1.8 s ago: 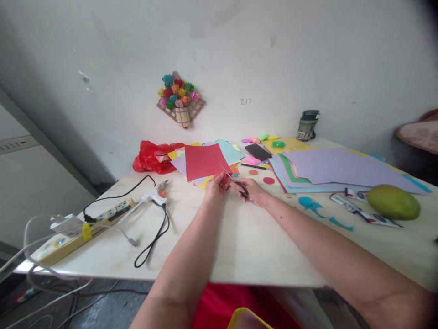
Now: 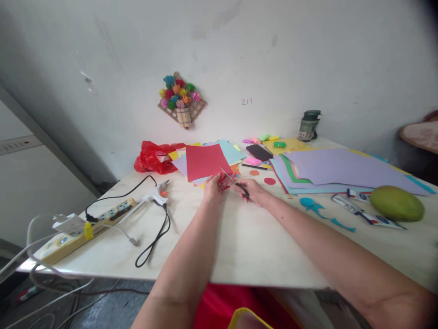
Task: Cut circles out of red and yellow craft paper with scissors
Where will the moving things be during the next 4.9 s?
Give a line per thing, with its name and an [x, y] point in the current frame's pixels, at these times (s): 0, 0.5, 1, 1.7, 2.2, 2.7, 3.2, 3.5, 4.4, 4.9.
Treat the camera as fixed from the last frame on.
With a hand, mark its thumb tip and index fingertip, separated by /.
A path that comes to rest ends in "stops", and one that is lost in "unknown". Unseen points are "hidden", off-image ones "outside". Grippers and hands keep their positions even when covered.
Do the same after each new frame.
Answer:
black-handled scissors: [237, 185] [241, 177] [241, 178] [239, 183] [235, 192] stops
small red paper cutout: [223, 179] [216, 173] [213, 169] [206, 172] [220, 173] [227, 177] [238, 177] [250, 165] [256, 173] [256, 178]
red paper scrap: hidden hidden [226, 186] [226, 186] [226, 186] [226, 186] [226, 186] [226, 186] [234, 183] [226, 187]
left hand: [222, 173]/[218, 175] [213, 171]/[213, 172] [212, 170]/[211, 172] [206, 170]/[208, 175] [223, 168]/[222, 174] [228, 171]/[226, 174] [237, 175]/[236, 182] [232, 173]/[229, 180] [219, 186]/[223, 179] [208, 184]/[210, 179]
right hand: [229, 188]/[234, 190] [236, 178]/[239, 185] [232, 184]/[237, 180] [238, 188]/[240, 185] [234, 201]/[237, 194] [235, 184]/[235, 187] [238, 177]/[242, 182] [253, 166]/[251, 172] [257, 172]/[256, 170] [244, 201]/[237, 193]

